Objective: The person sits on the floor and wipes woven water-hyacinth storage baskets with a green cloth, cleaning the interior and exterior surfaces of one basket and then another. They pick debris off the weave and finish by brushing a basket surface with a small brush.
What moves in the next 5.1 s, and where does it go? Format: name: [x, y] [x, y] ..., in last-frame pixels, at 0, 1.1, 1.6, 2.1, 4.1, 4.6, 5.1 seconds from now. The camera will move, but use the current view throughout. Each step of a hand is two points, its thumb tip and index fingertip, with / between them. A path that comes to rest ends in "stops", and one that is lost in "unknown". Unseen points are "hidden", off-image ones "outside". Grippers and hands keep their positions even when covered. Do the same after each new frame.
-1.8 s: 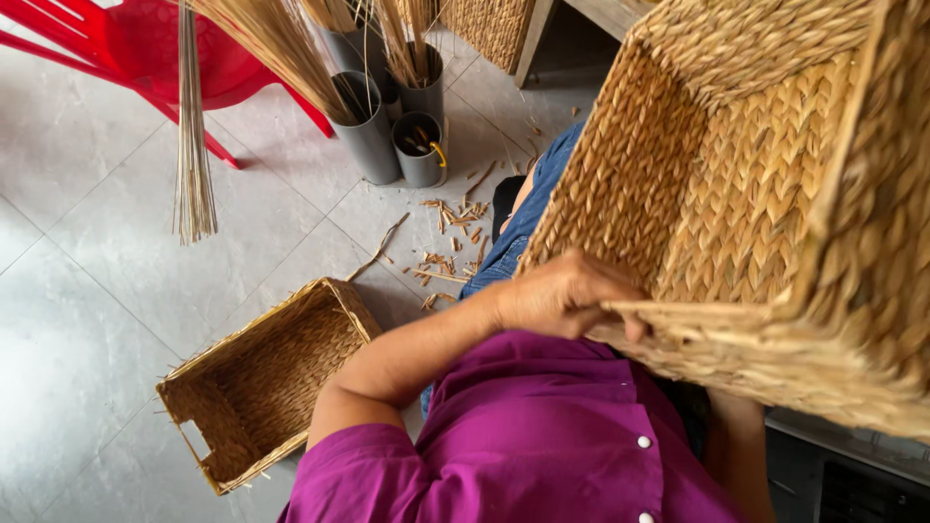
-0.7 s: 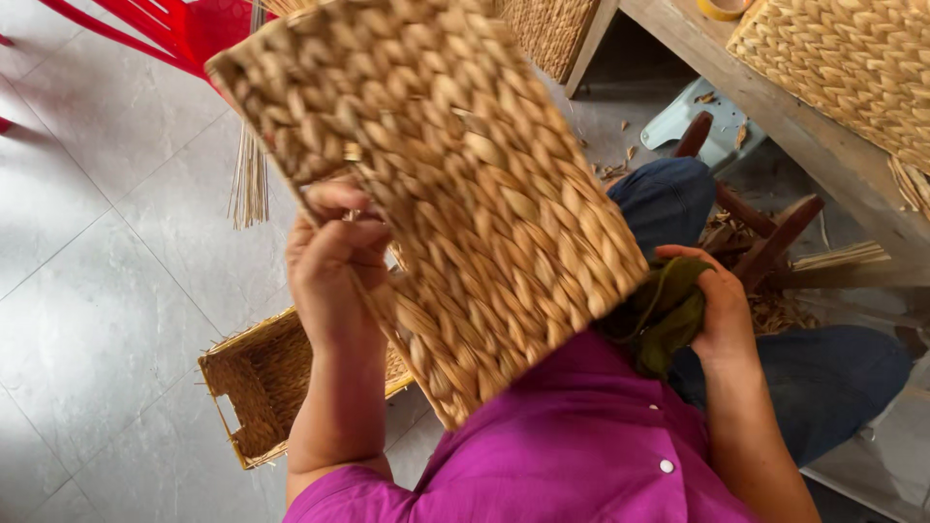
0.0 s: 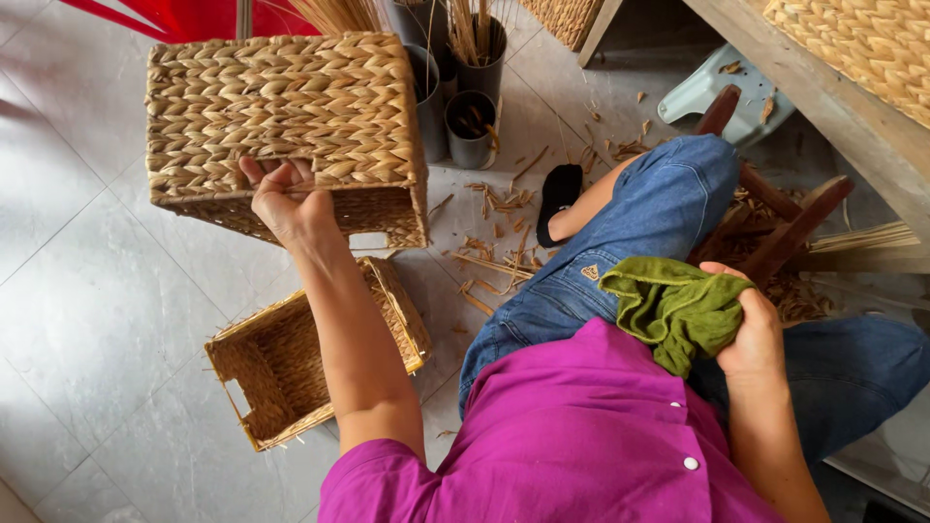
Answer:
woven basket with handle slots: [288, 134] [413, 183] stops
long rectangular woven basket: [561, 17] [561, 17] [561, 17] [561, 17] hidden outside outside
green cloth: [676, 308] [745, 280] [671, 252] [667, 213] [648, 219] [652, 214] [684, 256]
left hand: [284, 167]/[236, 148] [533, 186]/[537, 192] [600, 27]/[595, 11] outside unknown
right hand: [741, 282]/[711, 267] [794, 257]/[775, 243] [689, 241]/[682, 219] [640, 212]/[637, 192] [617, 232]/[629, 201] [623, 225]/[634, 196] [732, 233]/[705, 220]

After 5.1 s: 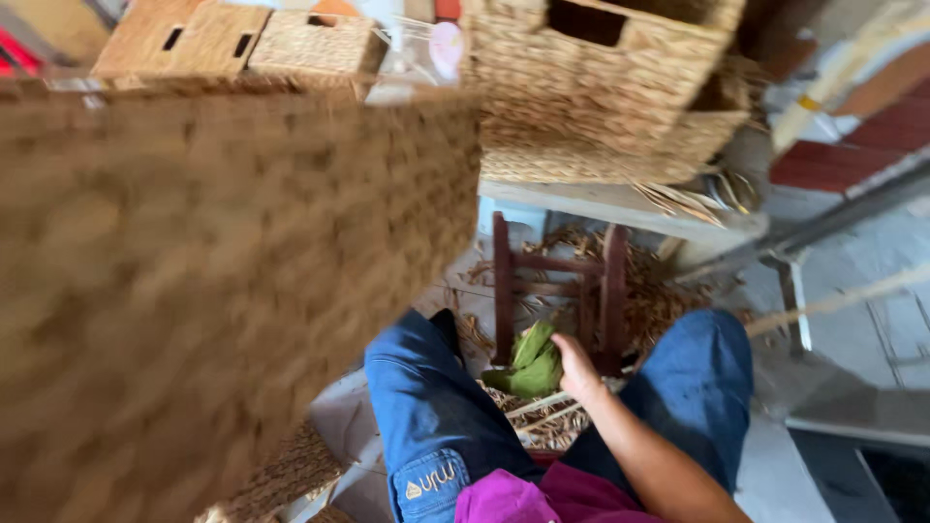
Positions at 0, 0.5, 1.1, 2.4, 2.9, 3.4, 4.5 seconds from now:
long rectangular woven basket: [218, 276] [460, 333] [518, 331] [541, 314] [552, 316] [564, 328] [573, 325]
green cloth: [529, 363] [742, 377] [758, 370] [547, 309] [696, 307] [575, 308] [751, 324]
left hand: [153, 310]/[147, 295] [358, 258]/[364, 241] [473, 306]/[472, 299] [473, 262]/[485, 258] [460, 262]/[477, 253] [447, 263]/[473, 254] [466, 270]/[491, 262]
right hand: [549, 326]/[526, 324] [743, 384]/[706, 354] [784, 373]/[760, 350] [517, 346]/[505, 314] [631, 331]/[646, 301] [566, 346]/[560, 320] [735, 357]/[732, 326]

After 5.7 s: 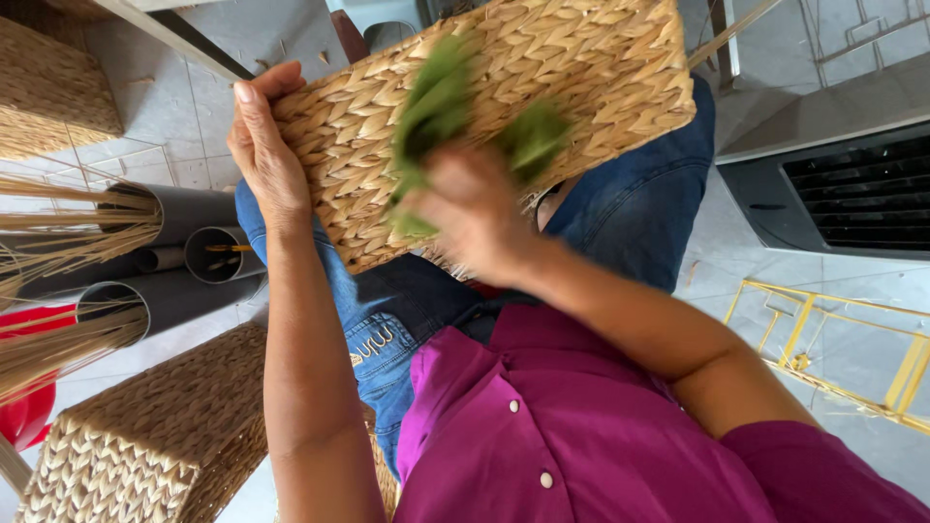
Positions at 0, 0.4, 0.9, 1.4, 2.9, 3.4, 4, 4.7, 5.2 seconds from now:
long rectangular woven basket: [487, 123] [486, 123] [481, 121] [494, 104] [490, 107] [471, 116] [485, 108] [481, 116] [492, 98]
green cloth: [458, 134] [435, 176] [536, 90] [512, 47] [346, 162] outside [360, 153] [720, 22] [566, 14]
left hand: [240, 91]/[294, 74] [247, 96]/[294, 82] [249, 94]/[297, 74] [258, 87]/[299, 69] [219, 109]/[282, 78] [246, 99]/[293, 81] [232, 102]/[283, 85] [265, 99]/[299, 93] [270, 91]/[301, 79]
right hand: [436, 221]/[418, 198] [471, 241]/[457, 215] [490, 158]/[479, 123] [508, 113]/[498, 72] [360, 238]/[328, 205] [627, 23]/outside [384, 220]/[349, 187] outside [519, 63]/[516, 19]

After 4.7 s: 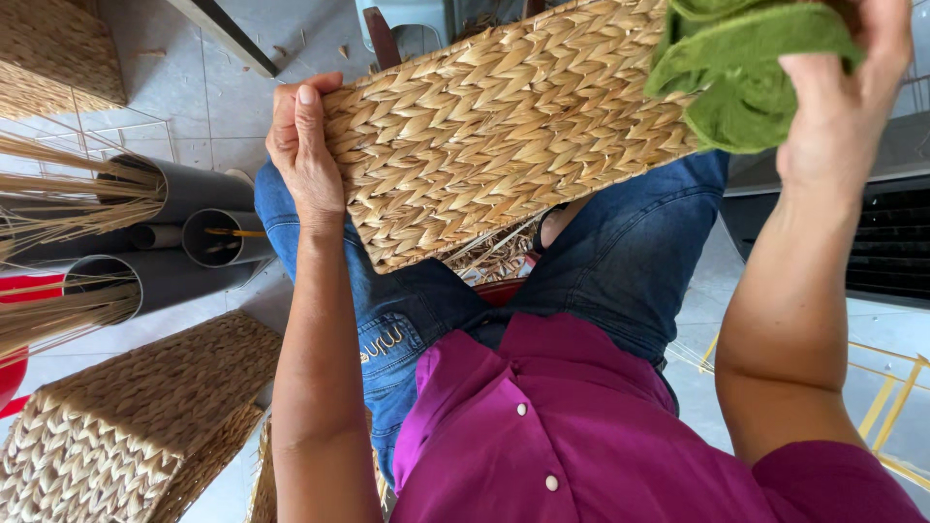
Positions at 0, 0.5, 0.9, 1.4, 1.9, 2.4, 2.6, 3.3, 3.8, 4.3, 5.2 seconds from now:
long rectangular woven basket: [509, 131] [521, 115] [525, 105] [519, 103] [533, 96] [525, 102] [527, 98] [527, 99] [527, 101] [524, 100] [532, 93]
green cloth: [744, 70] [601, 45] [388, 142] [641, 11] [398, 159] [662, 42] [468, 156] [638, 71] [419, 155] [576, 8] [427, 138]
left hand: [303, 91]/[335, 88] [307, 83]/[337, 74] [245, 83]/[323, 66] [295, 65]/[344, 54] [296, 65]/[333, 52] [303, 66]/[340, 58] [295, 69]/[333, 63] [297, 73]/[341, 76] [283, 76]/[334, 74] [299, 73]/[339, 76] [304, 66]/[345, 72]
right hand: [770, 48]/[794, 8] [550, 85]/[554, 43] [370, 212]/[319, 176] [612, 48]/[616, 6] [393, 223]/[351, 185] [624, 101]/[635, 65] [445, 215]/[421, 183] [614, 126]/[618, 92] [402, 220]/[366, 185] [569, 72]/[557, 35] [444, 196]/[404, 172]

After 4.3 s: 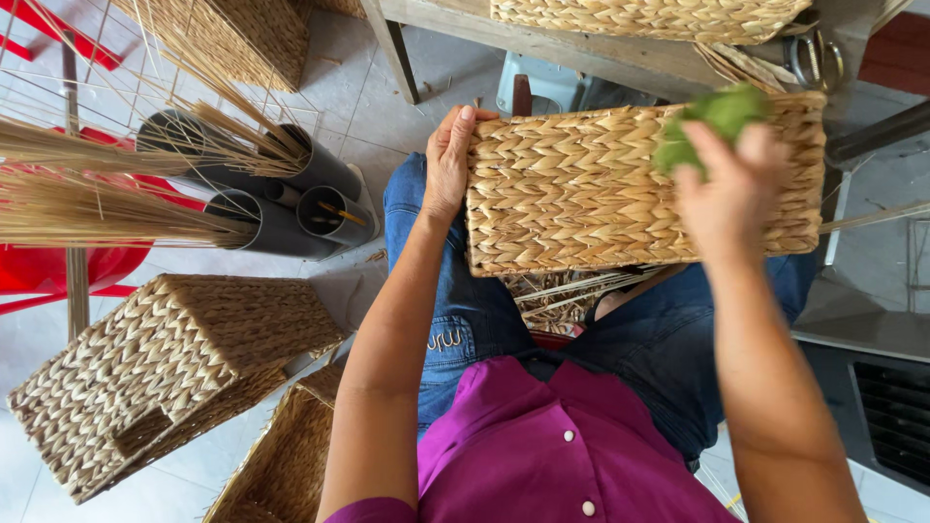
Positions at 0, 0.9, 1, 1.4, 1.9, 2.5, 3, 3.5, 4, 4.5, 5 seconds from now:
long rectangular woven basket: [642, 186] [651, 183] [649, 183] [643, 187] [642, 185] [643, 188] [643, 185] [624, 190] [620, 192] [618, 203] [633, 240]
green cloth: [712, 128] [551, 191] [614, 176] [778, 184] [517, 223] [696, 172] [562, 156] [715, 124] [585, 147] [818, 192] [810, 270]
left hand: [467, 111]/[494, 123] [471, 108]/[497, 121] [472, 109]/[498, 122] [469, 112]/[497, 127] [458, 115]/[483, 130] [463, 114]/[489, 130] [462, 113]/[487, 127] [452, 121]/[478, 134] [444, 121]/[471, 138] [444, 130]/[469, 147] [506, 142]/[509, 137]
right hand: [687, 176]/[688, 143] [545, 243]/[522, 211] [615, 226]/[601, 197] [732, 225]/[742, 195] [502, 283]/[478, 245] [657, 216]/[659, 192] [557, 203]/[546, 172] [653, 175]/[660, 143] [562, 186]/[559, 160] [819, 189]/[850, 163] [795, 281]/[836, 263]

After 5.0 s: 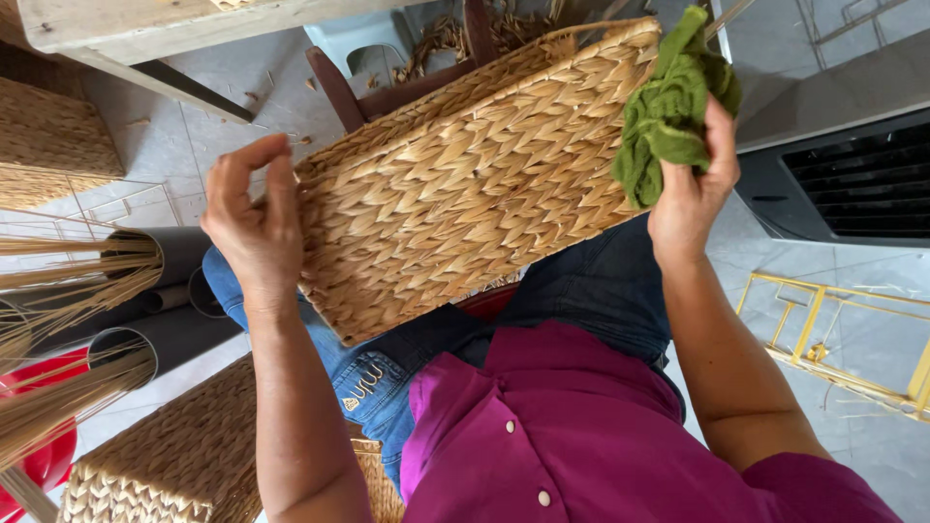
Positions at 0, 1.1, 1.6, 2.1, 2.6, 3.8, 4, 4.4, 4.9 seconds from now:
long rectangular woven basket: [480, 182] [465, 178] stops
green cloth: [671, 113] [659, 127] [657, 126] [656, 125] [656, 124] [656, 123] [655, 120] [450, 200] [614, 139]
left hand: [283, 155]/[285, 146] [492, 95]/[490, 92] [478, 97]/[480, 78] [478, 100]/[485, 85] [480, 97]/[487, 86] [464, 80]/[469, 81] [406, 102]/[395, 115] [392, 134]/[373, 142] [392, 132]/[378, 142]
right hand: [662, 132]/[692, 93] [642, 160]/[672, 122] [641, 159]/[671, 119] [641, 160]/[668, 119] [639, 160]/[667, 119] [640, 157]/[667, 119] [637, 158]/[661, 120] [441, 298]/[414, 267] [587, 199]/[578, 169]

